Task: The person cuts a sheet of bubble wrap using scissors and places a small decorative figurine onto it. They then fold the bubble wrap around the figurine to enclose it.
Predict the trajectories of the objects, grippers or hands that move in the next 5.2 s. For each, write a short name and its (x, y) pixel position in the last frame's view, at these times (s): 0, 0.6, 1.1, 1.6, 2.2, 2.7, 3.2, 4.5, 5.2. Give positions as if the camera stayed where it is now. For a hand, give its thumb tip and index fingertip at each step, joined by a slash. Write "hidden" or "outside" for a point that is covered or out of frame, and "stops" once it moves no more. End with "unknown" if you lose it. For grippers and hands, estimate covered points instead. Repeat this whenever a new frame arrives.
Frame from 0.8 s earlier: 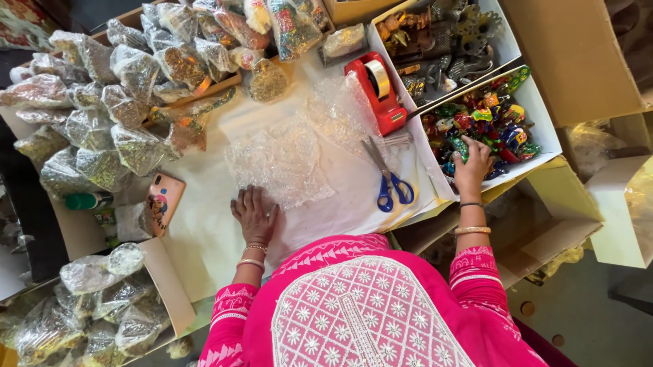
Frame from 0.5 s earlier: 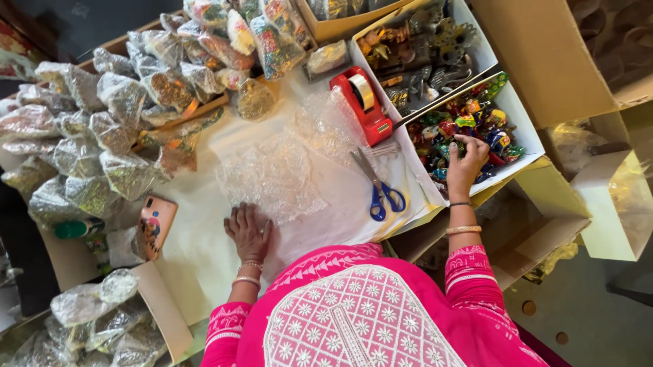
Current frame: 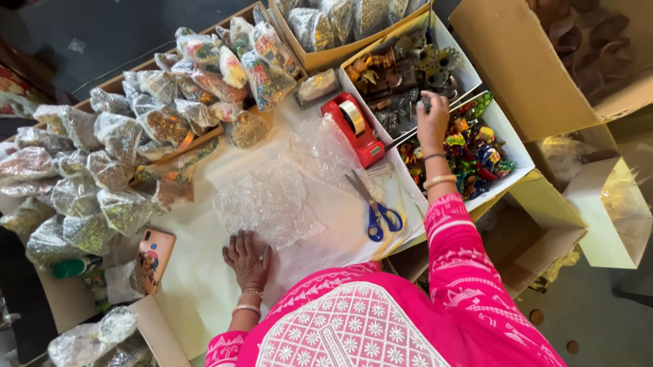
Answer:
small copper-brown figurine: hidden hidden hidden (383, 100) (383, 100) (396, 82) (406, 88) (258, 216) (263, 209)
left hand: (270, 247)/(250, 232) (270, 252)/(250, 236) (269, 254)/(249, 239) (269, 252)/(250, 237) (267, 250)/(249, 235) (265, 250)/(247, 235) (262, 249)/(244, 234) (260, 257)/(241, 243) (276, 224)/(255, 210)
right hand: (421, 103)/(423, 93) (402, 79)/(419, 73) (397, 86)/(418, 73) (402, 94)/(411, 79) (389, 90)/(382, 79) (414, 79)/(413, 79) (431, 88)/(427, 89) (298, 214)/(288, 211) (372, 201)/(371, 181)

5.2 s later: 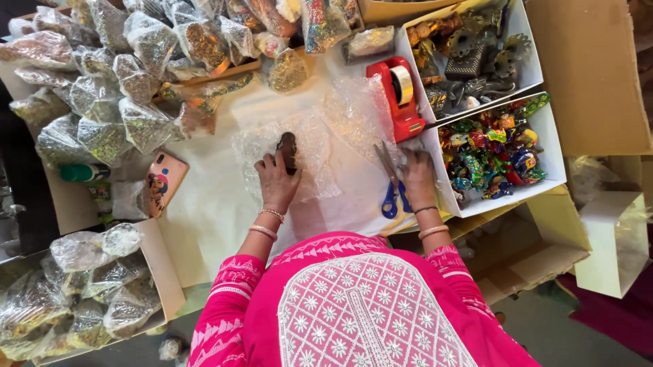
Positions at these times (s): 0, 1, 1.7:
small copper-brown figurine: (288, 152) (289, 151) (299, 176)
small white cloth: hidden (263, 148) (299, 155)
left hand: (299, 171)/(281, 151) (271, 161)/(286, 152) (283, 165)/(303, 166)
right hand: (403, 168)/(407, 147) (276, 178)/(267, 156) (298, 147)/(302, 146)

